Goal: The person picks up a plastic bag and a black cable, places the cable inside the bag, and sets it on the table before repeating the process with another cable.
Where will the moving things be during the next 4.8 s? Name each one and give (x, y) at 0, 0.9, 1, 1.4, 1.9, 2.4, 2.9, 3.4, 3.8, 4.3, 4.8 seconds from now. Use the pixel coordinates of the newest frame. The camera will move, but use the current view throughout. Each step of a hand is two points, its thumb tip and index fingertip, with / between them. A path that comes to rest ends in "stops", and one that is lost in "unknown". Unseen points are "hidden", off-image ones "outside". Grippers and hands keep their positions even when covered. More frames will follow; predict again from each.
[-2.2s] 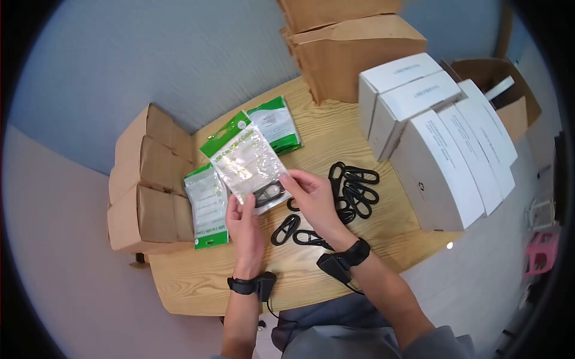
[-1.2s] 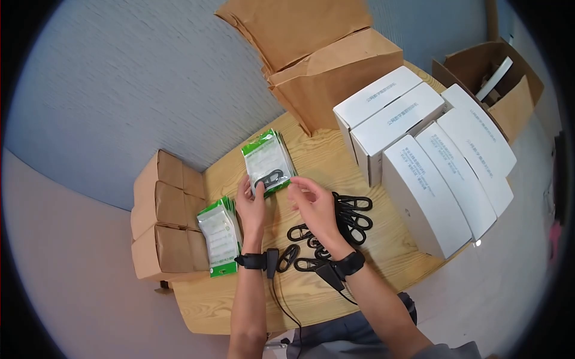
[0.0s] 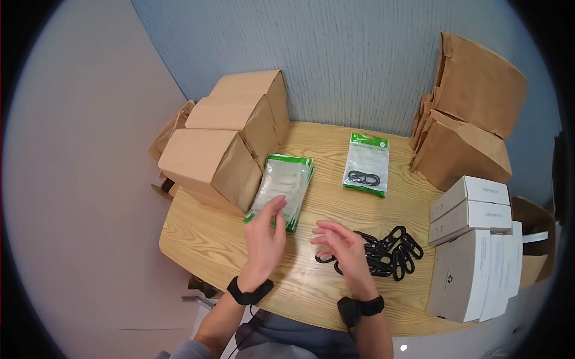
green and clear plastic bag: (282, 188) (313, 176) (311, 175) (311, 178) (312, 179) (321, 187) (330, 196) (324, 194) (314, 191) (352, 195) (380, 201)
coiled black cable: (327, 256) (331, 257) (332, 255) (342, 231) (337, 238) (347, 209) (348, 209) (343, 203) (329, 196) (373, 198) (396, 203)
left hand: (282, 214)/(283, 199) (310, 192)/(311, 187) (307, 191)/(308, 186) (304, 190)/(304, 192) (316, 195)/(315, 194) (335, 207)/(330, 196) (347, 216)/(342, 204) (345, 213)/(340, 202) (339, 209)/(332, 195) (335, 213)/(334, 199) (331, 204)/(340, 192)
right hand: (327, 233)/(320, 223) (327, 258)/(329, 243) (327, 258)/(329, 244) (335, 226)/(333, 225) (346, 227)/(339, 230) (362, 217)/(356, 210) (362, 219)/(359, 215) (357, 226)/(354, 219) (369, 217)/(365, 210) (397, 209)/(392, 204) (425, 202)/(426, 198)

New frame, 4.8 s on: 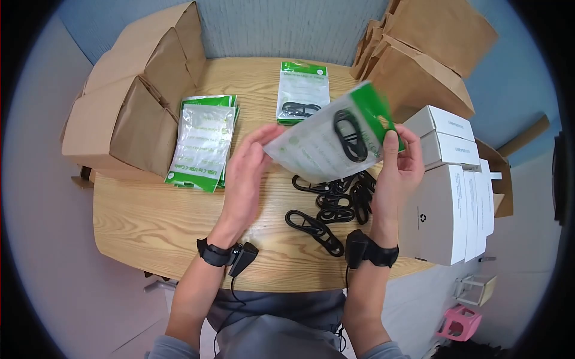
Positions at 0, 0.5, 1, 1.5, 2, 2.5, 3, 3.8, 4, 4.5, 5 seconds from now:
green and clear plastic bag: (331, 135) (288, 142) (282, 137) (292, 132) (277, 126) (283, 124) (289, 128) (298, 131) (328, 140) (323, 80) (308, 92)
coiled black cable: (350, 136) (285, 145) (282, 169) (287, 169) (281, 167) (286, 166) (287, 171) (301, 156) hidden hidden hidden
left hand: (269, 146)/(278, 128) (247, 144)/(259, 143) (244, 142)/(257, 152) (263, 146)/(270, 151) (254, 141)/(263, 141) (262, 142)/(270, 139) (264, 145)/(273, 143) (266, 147)/(267, 143) (288, 142)/(291, 130) (311, 84)/(308, 55) (297, 95)/(290, 77)
right hand: (395, 133)/(393, 129) (320, 155)/(321, 147) (318, 157)/(318, 147) (315, 159)/(315, 153) (306, 160)/(306, 149) (311, 158)/(309, 151) (304, 163)/(303, 152) (332, 154)/(327, 155) (380, 121)/(349, 131) (342, 81)/(352, 60) (322, 97)/(336, 80)

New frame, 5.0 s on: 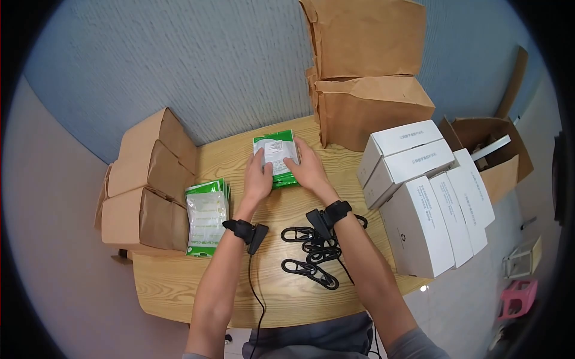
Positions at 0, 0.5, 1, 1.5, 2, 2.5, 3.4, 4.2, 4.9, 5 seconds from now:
green and clear plastic bag: (208, 216) (208, 216) (207, 216) (246, 214) (261, 203) (230, 193) (223, 191) (233, 204) (227, 204) (229, 199)
coiled black cable: (297, 234) (297, 234) hidden hidden hidden (297, 232) (257, 227) (271, 212) (258, 205) (260, 204)
left hand: (268, 163)/(259, 149) (247, 196)/(239, 176) (222, 241)/(204, 217) (256, 229)/(254, 214) (258, 223)/(262, 217) (234, 214)/(236, 210) (232, 213)/(235, 211) (257, 220)/(250, 209) (246, 217)/(243, 209) (248, 218)/(248, 211)
right hand: (286, 160)/(295, 139) (262, 189)/(265, 180) (249, 235)/(245, 230) (262, 219)/(255, 211) (283, 203)/(277, 201) (290, 239)/(293, 225) (263, 224)/(258, 223) (273, 217)/(273, 211) (266, 223)/(265, 217) (268, 221)/(267, 214)

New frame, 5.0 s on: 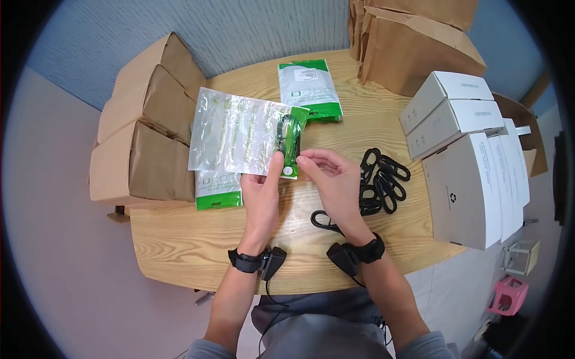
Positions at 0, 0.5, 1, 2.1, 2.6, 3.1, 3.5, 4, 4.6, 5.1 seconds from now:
green and clear plastic bag: (248, 134) (244, 155) (309, 132) (297, 140) (293, 141) (275, 135) (271, 125) (275, 127) (275, 135) (268, 138)
coiled black cable: (288, 140) (272, 142) (331, 119) (290, 149) (290, 158) (288, 158) (290, 153) (300, 155) (302, 158) (293, 159)
left hand: (277, 155)/(276, 147) (283, 161)/(275, 148) (253, 157)/(230, 135) (252, 152)/(263, 152) (260, 155)/(270, 152) (258, 153)/(267, 154) (270, 154)/(269, 140) (272, 155)/(277, 149) (276, 158)/(276, 153) (270, 158)/(268, 148)
right hand: (304, 161)/(302, 151) (294, 166)/(295, 151) (363, 129)/(360, 123) (329, 146)/(323, 137) (317, 153)/(315, 145) (320, 146)/(319, 138) (320, 149)/(317, 146) (325, 147)/(323, 144) (328, 145)/(326, 143) (310, 155)/(310, 149)

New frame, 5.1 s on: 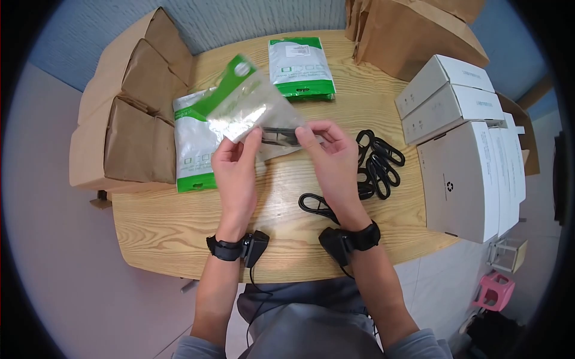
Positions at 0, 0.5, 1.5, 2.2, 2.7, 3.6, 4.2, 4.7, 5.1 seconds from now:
green and clear plastic bag: (254, 112) (252, 118) (263, 110) (294, 104) (286, 125) (301, 117) (305, 131) (305, 117) (308, 119)
coiled black cable: (281, 136) (281, 141) (278, 145) (281, 141) (287, 140) (291, 146) (282, 153) stops
left hand: (256, 134)/(254, 124) (259, 138)/(251, 122) (253, 135)/(252, 124) (245, 129)/(249, 122) (261, 135)/(261, 130) (263, 133)/(267, 133) (260, 132)/(264, 131) (246, 128)/(253, 127) (259, 132)/(262, 130)
right hand: (301, 132)/(301, 126) (298, 134)/(297, 123) (298, 131)/(297, 129) (309, 125)/(305, 117) (305, 131)/(303, 123) (307, 126)/(306, 120) (291, 145)/(290, 136) (296, 137)/(295, 124) (293, 140)/(295, 125)

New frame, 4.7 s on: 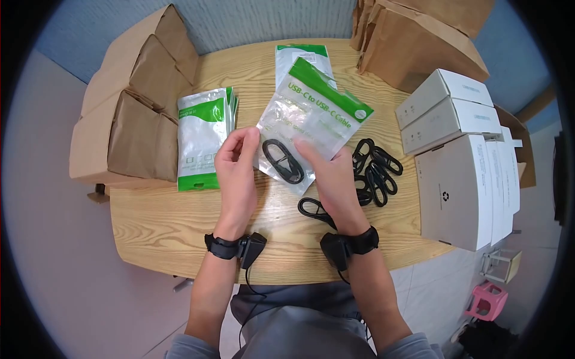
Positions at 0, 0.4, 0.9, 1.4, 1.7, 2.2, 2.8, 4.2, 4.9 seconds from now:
green and clear plastic bag: (310, 124) (313, 126) (317, 127) (293, 125) (282, 120) (319, 137) (304, 54) (300, 68) (300, 68)
coiled black cable: (283, 161) (286, 161) (289, 166) (287, 163) (286, 157) (302, 176) (308, 77) (304, 86) (304, 86)
green and clear plastic bag: (204, 139) (204, 139) (204, 139) (204, 139) (204, 139) (204, 139) (204, 139) (201, 138) (303, 103)
left hand: (252, 131)/(258, 131) (264, 136)/(266, 134) (271, 138)/(276, 139) (270, 139)/(271, 132) (263, 136)/(265, 130) (282, 144)/(285, 140) (293, 67)/(279, 56) (229, 180)/(207, 145) (267, 132)/(266, 113)
right hand: (300, 142)/(299, 130) (297, 145)/(300, 130) (299, 146)/(302, 133) (296, 142)/(295, 135) (315, 132)/(299, 140) (347, 118)/(327, 124) (336, 85)/(338, 74) (262, 167)/(257, 160) (318, 128)/(313, 116)

